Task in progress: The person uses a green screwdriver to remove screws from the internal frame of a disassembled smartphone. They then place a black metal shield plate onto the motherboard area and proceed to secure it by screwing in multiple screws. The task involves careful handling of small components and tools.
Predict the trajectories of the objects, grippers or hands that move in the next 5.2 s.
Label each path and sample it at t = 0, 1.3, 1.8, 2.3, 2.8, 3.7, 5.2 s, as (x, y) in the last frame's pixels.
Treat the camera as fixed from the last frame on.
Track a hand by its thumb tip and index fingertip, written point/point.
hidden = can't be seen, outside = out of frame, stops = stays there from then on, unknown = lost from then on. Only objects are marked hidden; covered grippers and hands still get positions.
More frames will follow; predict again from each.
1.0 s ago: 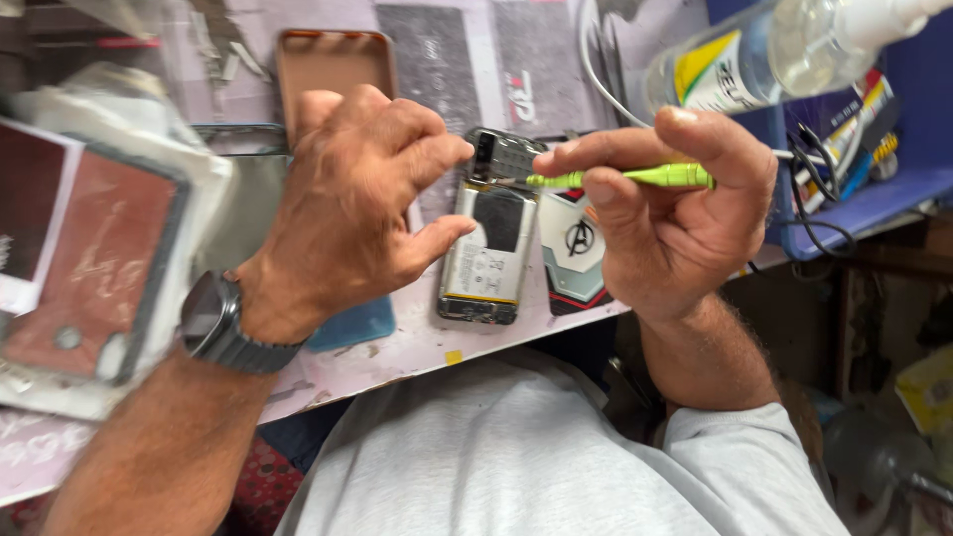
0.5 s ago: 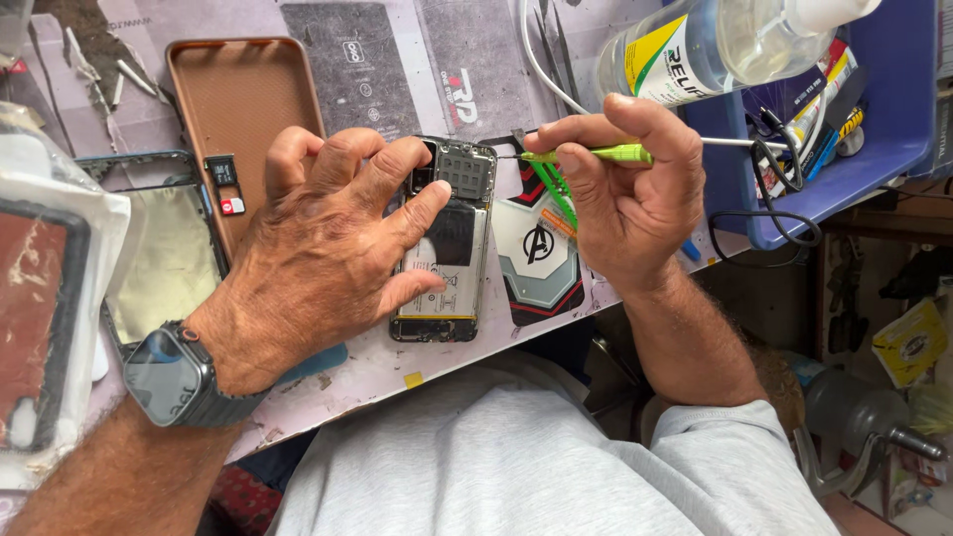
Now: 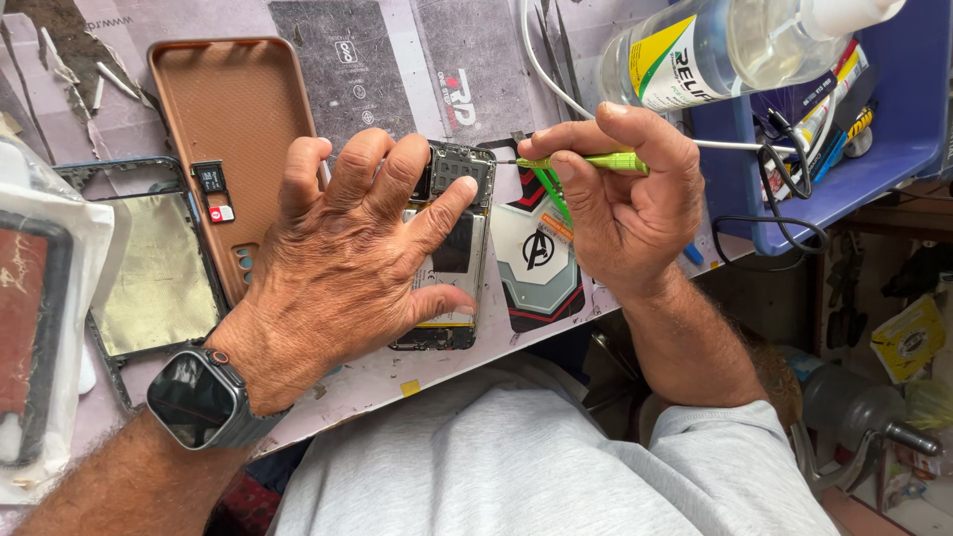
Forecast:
green screwdriver: (584, 162) (564, 158) (561, 169) (571, 155) (579, 165) (566, 170) (518, 154)
left hand: (465, 320)/(459, 186) (465, 313)/(462, 179) (466, 316)/(463, 182) (469, 320)/(466, 185) (471, 324)/(468, 191) (474, 323)/(470, 193) (404, 355)/(386, 283)
right hand: (567, 163)/(613, 112) (538, 166)/(574, 102) (537, 182)/(552, 125) (549, 167)/(566, 98) (556, 163)/(573, 101) (538, 165)/(557, 117) (484, 157)/(513, 80)

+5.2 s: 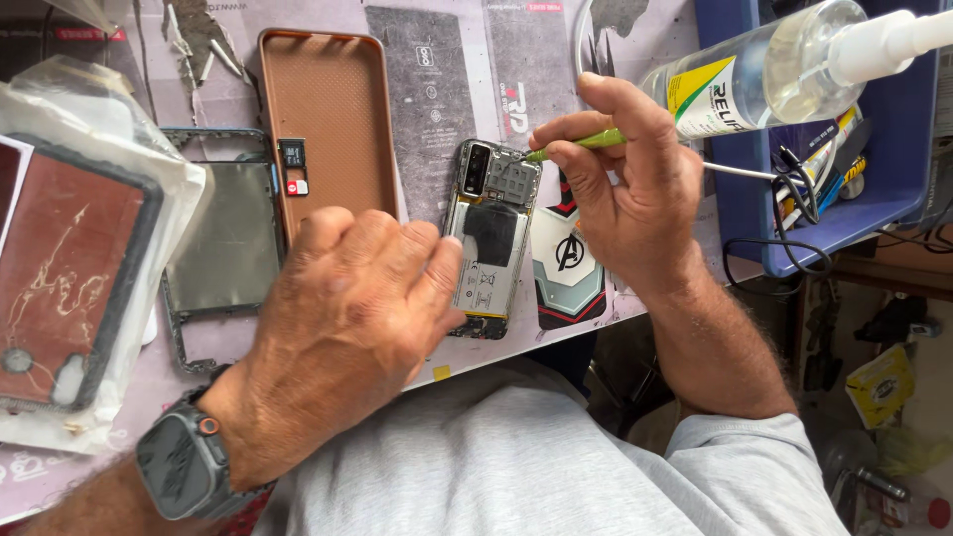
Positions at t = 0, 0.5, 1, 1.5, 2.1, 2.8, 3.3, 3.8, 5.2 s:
green screwdriver: (587, 143) (612, 128) (545, 165) (547, 160) (517, 201) (520, 161) (518, 154) (518, 147) (556, 156)
black metal shield plate: (503, 174) (503, 174) (503, 174) (503, 174) (503, 174) (507, 178) (509, 179) (508, 178) (522, 185)
left hand: (450, 323)/(447, 251) (465, 348)/(469, 267) (464, 348)/(471, 268) (468, 335)/(468, 275) (469, 347)/(466, 284) (476, 341)/(472, 287) (476, 339)/(469, 292) (478, 336)/(470, 290) (461, 318)/(464, 288)
right hand: (552, 144)/(596, 75) (582, 131)/(643, 62) (508, 203)/(516, 145) (516, 181)/(526, 148) (511, 202)/(494, 167) (486, 205)/(491, 149) (491, 209)/(490, 149) (495, 207)/(494, 144) (507, 219)/(527, 162)

